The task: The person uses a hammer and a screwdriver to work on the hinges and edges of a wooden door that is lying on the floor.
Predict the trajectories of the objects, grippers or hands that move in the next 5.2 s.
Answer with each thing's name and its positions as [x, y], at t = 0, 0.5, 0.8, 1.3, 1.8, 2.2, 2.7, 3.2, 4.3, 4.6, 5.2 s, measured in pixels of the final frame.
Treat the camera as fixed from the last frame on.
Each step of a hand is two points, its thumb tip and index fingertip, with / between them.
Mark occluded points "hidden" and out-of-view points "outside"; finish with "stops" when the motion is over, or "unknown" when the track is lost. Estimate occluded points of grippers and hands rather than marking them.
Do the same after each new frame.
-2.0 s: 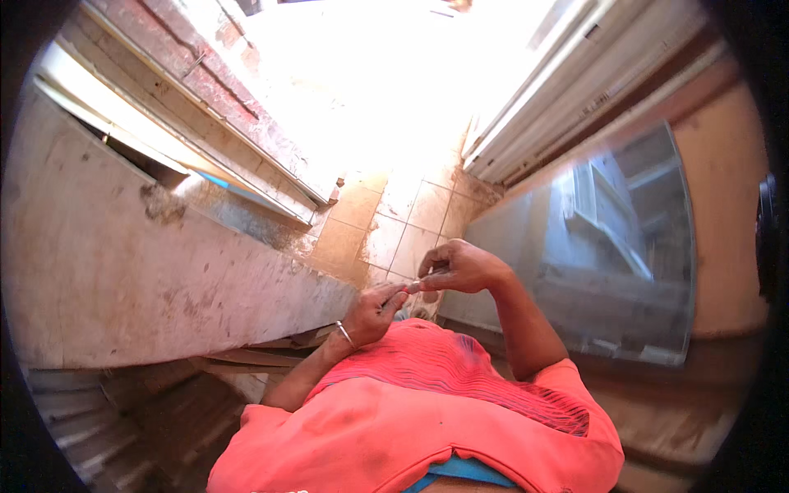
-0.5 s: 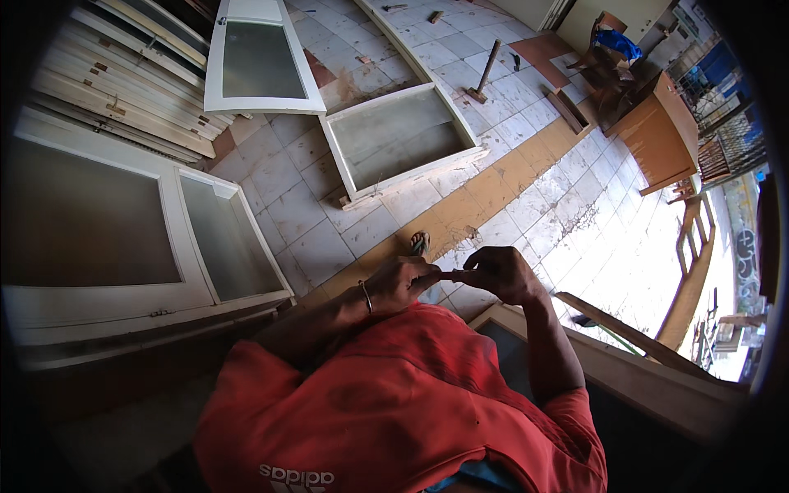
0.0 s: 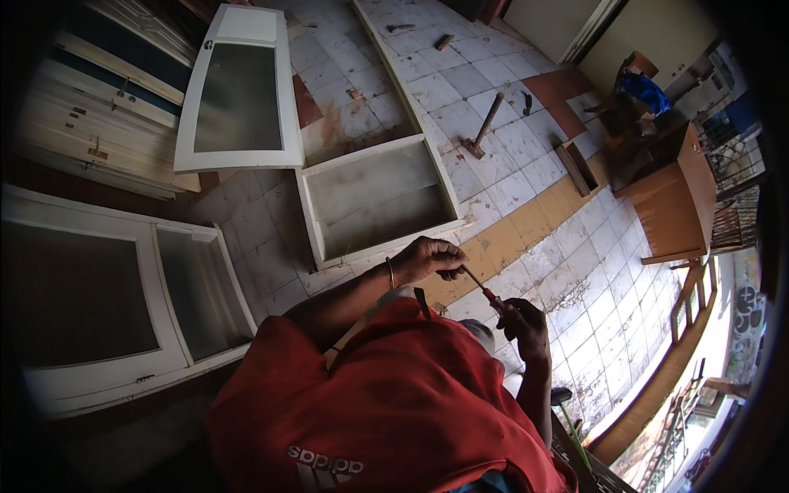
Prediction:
red-handled screwdriver: [485, 291] [573, 186] [586, 141] [563, 75] [528, 30] [487, 4] [481, 23] [445, 5] outside outside outside
left hand: [458, 262]/[464, 261] [546, 161]/[547, 167] [556, 128]/[558, 132] [536, 66]/[535, 68] [510, 28]/[506, 31] [476, 12]/[473, 16] [442, 50]/[446, 57] [388, 20]/[386, 26] [331, 8]/[331, 12] outside outside
right hand: [511, 307]/[502, 309] [592, 195]/[586, 201] [600, 148]/[599, 149] [579, 80]/[576, 77] [541, 29]/[538, 29] [498, 3]/[492, 5] [480, 22]/[484, 23] [444, 5]/[449, 7] outside outside outside

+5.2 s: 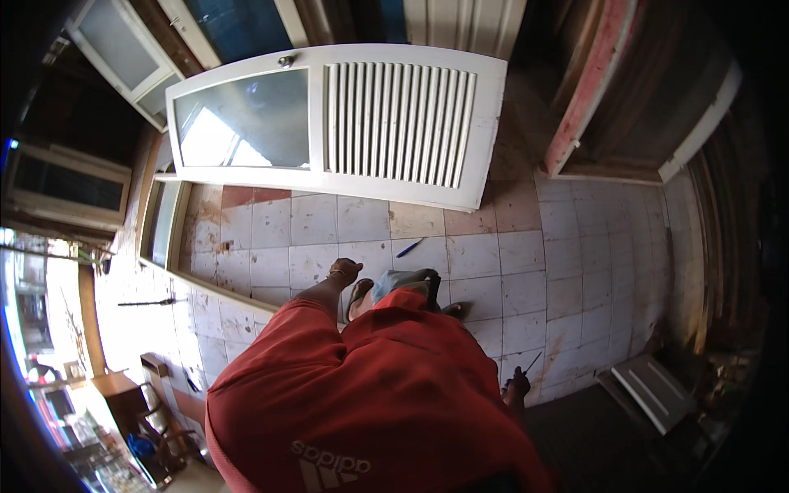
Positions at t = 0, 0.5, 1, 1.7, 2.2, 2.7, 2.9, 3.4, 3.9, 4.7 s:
red-handled screwdriver: [526, 370] [564, 234] [551, 207] [499, 208] [519, 119] [503, 58] [498, 61] [506, 65] [511, 65] [535, 98]
white louvered door with glass pane: [320, 123] [320, 123] [320, 123] [320, 123] [320, 123] [320, 123] [339, 103] [338, 105] [344, 94] [313, 140]
left hand: [365, 267]/[359, 268] [422, 270]/[416, 275] [429, 305]/[426, 307] [492, 345]/[493, 345] [428, 308]/[426, 310] [517, 265]/[516, 270] [519, 265]/[517, 272] [520, 235]/[517, 242] [509, 211]/[506, 217] [462, 147]/[455, 149]
right hand: [518, 366]/[513, 377] [558, 243]/[562, 249] [553, 220]/[558, 216] [507, 217]/[510, 212] [517, 133]/[517, 133] [500, 64]/[508, 64] [496, 70]/[502, 72] [498, 74]/[503, 76] [505, 76]/[512, 77] [526, 117]/[531, 107]

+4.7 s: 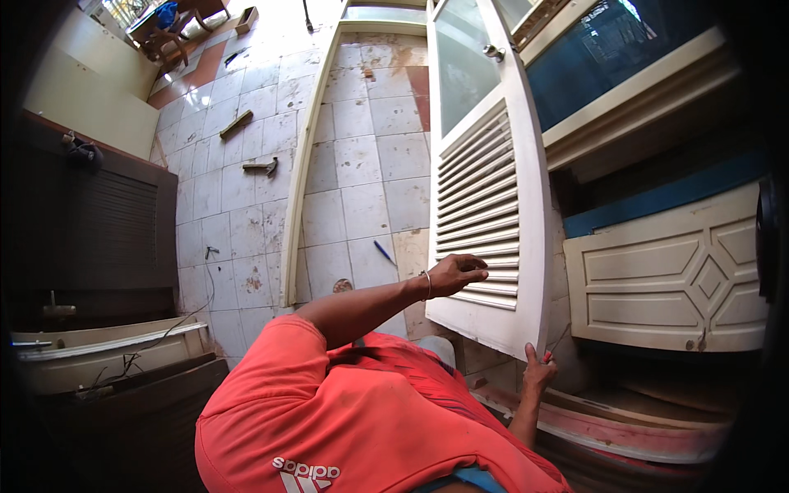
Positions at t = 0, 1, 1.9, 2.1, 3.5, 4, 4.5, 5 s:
red-handled screwdriver: [550, 354] [479, 379] [342, 206] [324, 225] [283, 237] [224, 245] [223, 226] [299, 177]
white louvered door with glass pane: [475, 129] [449, 129] [400, 136] [389, 145] [358, 179] [349, 190] [367, 187] [402, 146]
left hand: [485, 272]/[483, 268] [468, 83]/[458, 96] [376, 101]/[374, 115] [356, 114]/[353, 127] [323, 125]/[326, 119] [318, 133]/[322, 127] [318, 113]/[322, 110] outside
right hand: [529, 346]/[541, 352] [449, 362]/[472, 382] [361, 200]/[368, 202] [339, 224]/[347, 218] [292, 237]/[295, 237] [231, 247]/[228, 252] [217, 220]/[214, 221] [289, 175]/[288, 177]

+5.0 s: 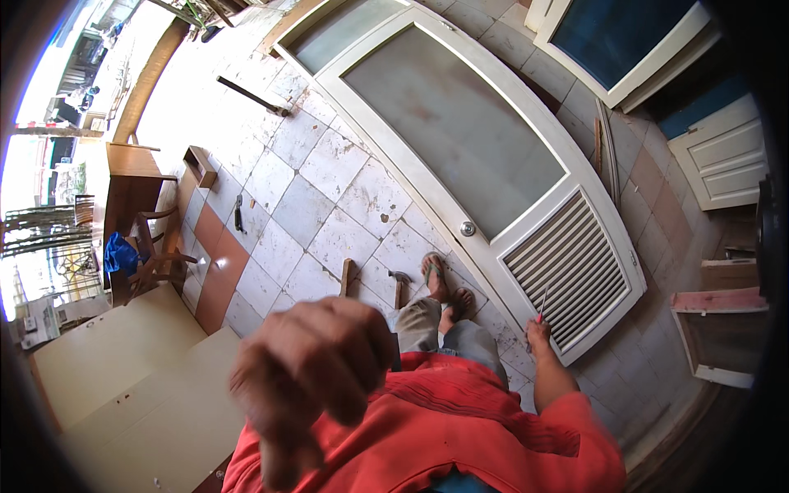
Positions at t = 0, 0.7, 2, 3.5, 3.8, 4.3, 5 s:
red-handled screwdriver: [540, 316] [426, 209] [308, 157] [278, 106] [282, 85] [262, 72] [229, 80]
long-handled sledgehammer: [255, 97] [255, 97] [255, 97] [217, 157] [215, 160] [212, 166] [208, 173]
left hand: [288, 476]/[330, 435] [92, 420]/[88, 418] [225, 84]/[217, 82] [211, 137]/[213, 141] [204, 96]/[207, 101] [213, 58]/[215, 62] [220, 31]/[225, 33]
right hand: [528, 321]/[528, 323] [424, 229]/[427, 218] [297, 164]/[298, 169] [269, 114]/[275, 119] [272, 94]/[276, 98] [249, 79]/[253, 84] [221, 80]/[228, 80]

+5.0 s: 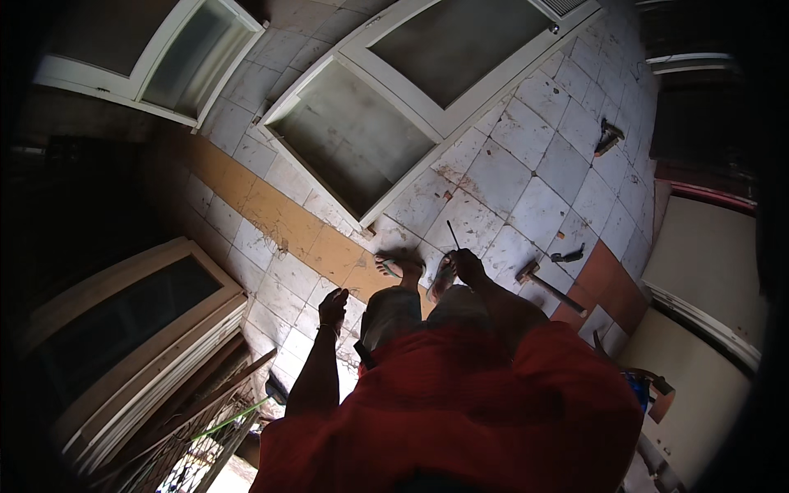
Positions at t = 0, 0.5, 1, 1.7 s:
red-handled screwdriver: [456, 244] [329, 283] [329, 307] [344, 325]
white door frame with glass transom: [349, 138] [349, 138] [349, 138] [362, 170]
left hand: [343, 293]/[342, 289] [338, 289]/[343, 290] [326, 310]/[326, 310] [344, 328]/[341, 328]
right hand: [451, 264]/[451, 252] [367, 299]/[373, 287] [356, 244]/[362, 220] [373, 245]/[379, 232]

